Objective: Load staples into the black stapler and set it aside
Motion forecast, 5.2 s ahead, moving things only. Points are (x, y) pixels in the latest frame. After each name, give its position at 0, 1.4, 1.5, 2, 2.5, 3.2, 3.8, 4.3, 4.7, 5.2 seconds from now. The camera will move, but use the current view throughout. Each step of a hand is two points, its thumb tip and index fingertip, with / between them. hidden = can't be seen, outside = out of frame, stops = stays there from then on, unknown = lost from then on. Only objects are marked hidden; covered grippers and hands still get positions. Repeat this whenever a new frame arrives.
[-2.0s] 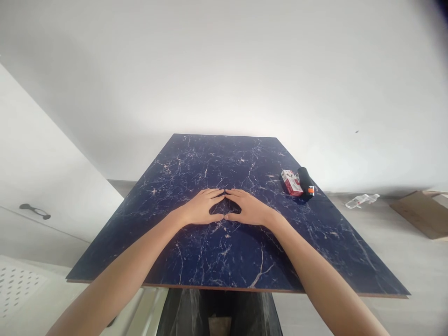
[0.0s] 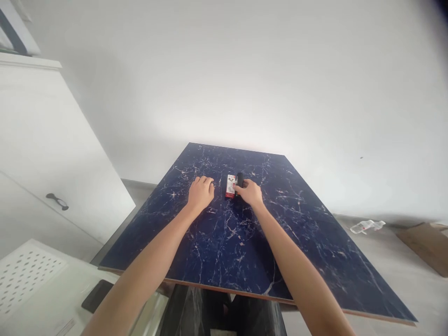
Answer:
black stapler with orange button: (240, 182) (211, 179) (211, 179) (207, 177) (206, 177) (200, 179) stops
red and white staple box: (230, 190) (183, 184) stops
small white printed box: (231, 179) (194, 173) stops
left hand: (212, 185)/(215, 182) (203, 184)/(213, 179) (205, 182)/(214, 179) (205, 182)/(204, 172) (204, 183)/(203, 172) (182, 184)/(183, 177) (199, 199)/(206, 192) (218, 197)/(223, 189) (251, 217)/(250, 202) (249, 226)/(253, 209)
right hand: (235, 186)/(240, 182) (218, 169)/(215, 171) (218, 170)/(217, 171) (216, 181)/(210, 178) (209, 181)/(207, 181) (210, 183)/(213, 180) (215, 181)/(212, 177) (230, 189)/(227, 180) (248, 224)/(248, 198) (249, 229)/(247, 204)

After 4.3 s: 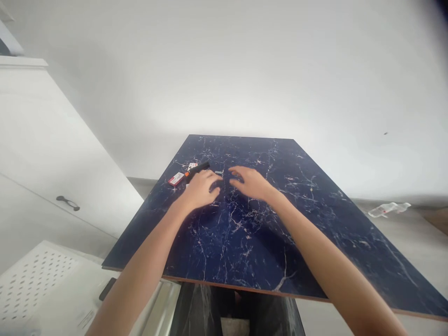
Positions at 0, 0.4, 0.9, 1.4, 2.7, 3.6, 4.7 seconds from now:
black stapler with orange button: (198, 171) (198, 171) (198, 171) (198, 171) (200, 171) (212, 169) (229, 193)
red and white staple box: (200, 186) (197, 187) (197, 187) (197, 187) (197, 188) (201, 188) (211, 207)
small white printed box: (192, 167) (192, 167) (192, 167) (192, 167) (193, 166) (211, 163) (231, 182)
left hand: (219, 189)/(224, 180) (256, 208)/(255, 192) (254, 218)/(258, 199) unknown
right hand: (231, 180)/(227, 170) (253, 215)/(252, 187) (254, 221)/(252, 194) (254, 221)/(251, 194) unknown

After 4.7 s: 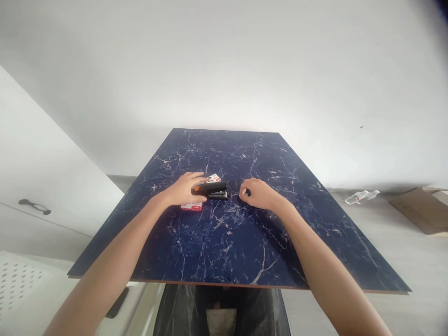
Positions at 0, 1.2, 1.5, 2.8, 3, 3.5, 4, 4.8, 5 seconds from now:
silver strip of staples: hidden (246, 210) (248, 205) (244, 184) (237, 191) (237, 193) (235, 193) hidden hidden
left hand: (207, 198)/(209, 178) (197, 189)/(197, 191) (196, 188)/(195, 191) (197, 188)/(195, 191) (197, 188)/(195, 191) (197, 188)/(196, 191) (197, 188)/(196, 191) (199, 198)/(199, 190) (199, 198)/(200, 191)
right hand: (243, 194)/(241, 197) (248, 204)/(246, 199) (249, 205)/(250, 205) (239, 184)/(239, 182) (235, 191)/(233, 188) (235, 193)/(233, 192) (234, 193)/(232, 192) (234, 207)/(230, 208) (229, 210)/(228, 209)

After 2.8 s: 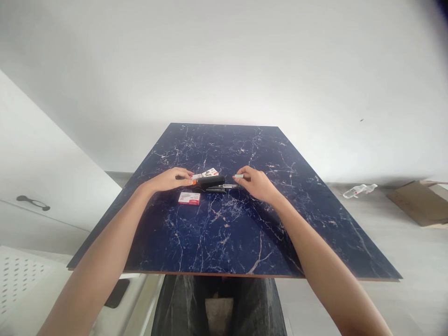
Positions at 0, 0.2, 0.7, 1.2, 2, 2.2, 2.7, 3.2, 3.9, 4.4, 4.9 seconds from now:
black stapler with orange button: (209, 184) (209, 184) (208, 183) (208, 183) (207, 184) (207, 184) (229, 185) stops
red and white staple box: (197, 176) (197, 176) (197, 176) (197, 176) (197, 176) (197, 176) (197, 176) (198, 180) (199, 183) (218, 191) (221, 192)
red and white staple box: (189, 198) (189, 198) (189, 198) (189, 198) (189, 198) (189, 198) (189, 198) (203, 191) (221, 202) stops
silver strip of staples: (239, 176) (232, 183) (232, 185) (230, 185) hidden hidden hidden hidden hidden hidden hidden
left hand: (194, 182)/(193, 185) (194, 182)/(192, 185) (194, 182)/(193, 185) (194, 183)/(193, 185) (196, 192)/(196, 185) (196, 192)/(197, 186) (227, 206)/(226, 203) (209, 198)/(214, 188) (199, 194)/(204, 177) (222, 208)/(222, 183) (222, 207)/(224, 178)
right hand: (236, 178)/(236, 176) (232, 185)/(230, 182) (232, 187)/(231, 187) (231, 187)/(229, 187) (231, 200)/(227, 202) (226, 204)/(225, 203) (242, 188)/(236, 188) stops

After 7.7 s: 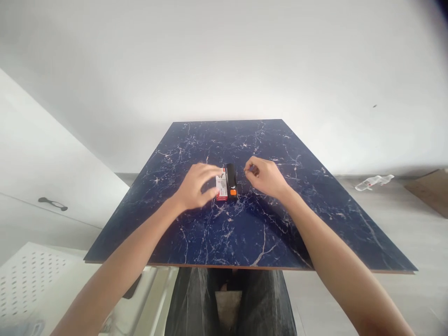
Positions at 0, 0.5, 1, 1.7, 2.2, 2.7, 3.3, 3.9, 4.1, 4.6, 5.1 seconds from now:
black stapler with orange button: (232, 181) (232, 181) (238, 176) (318, 163) (317, 167) (317, 167) (317, 167) (317, 167) (317, 167) (317, 167) (315, 160)
red and white staple box: (222, 189) (222, 189) (227, 186) (306, 172) stops
red and white staple box: (222, 199) (222, 199) (228, 196) (306, 179) stops
small white printed box: (221, 175) (221, 175) (227, 174) (301, 161) (296, 162) stops
left hand: (221, 190)/(227, 175) (217, 185)/(218, 176) (229, 200)/(230, 173) (311, 184)/(300, 155) (233, 194)/(234, 173) unknown
right hand: (249, 174)/(246, 173) (239, 172)/(237, 166) (237, 187)/(237, 179) (316, 164)/(319, 158) (235, 188)/(225, 168) (237, 194)/(226, 180) (237, 195)/(227, 181) (239, 194)/(233, 188) (238, 194)/(233, 189) (237, 188)/(229, 176) (311, 161)/(321, 158)

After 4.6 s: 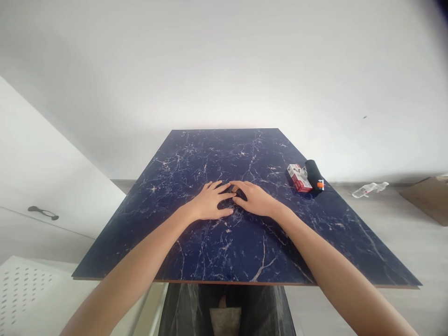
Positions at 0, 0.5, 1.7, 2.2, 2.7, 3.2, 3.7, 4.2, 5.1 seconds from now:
black stapler with orange button: (314, 176) (311, 169) (177, 177) (179, 178) (181, 174) (188, 173) (186, 167) (189, 168) (180, 175)
small white printed box: (295, 171) (294, 170) (175, 170) stops
left hand: (233, 211)/(236, 195) (179, 175)/(181, 171) (165, 166)/(172, 169) (170, 167)/(177, 169) (184, 179)/(182, 172) (185, 179)/(187, 170) (184, 175)/(193, 169) (183, 174)/(186, 163) (166, 170)/(170, 163)
right hand: (235, 197)/(227, 184) (308, 169)/(318, 166) (191, 159)/(190, 164) (192, 160)/(187, 165) (192, 169)/(190, 165) (201, 165)/(199, 161) (201, 156)/(198, 159) (199, 161)/(193, 160) (186, 180)/(191, 184)

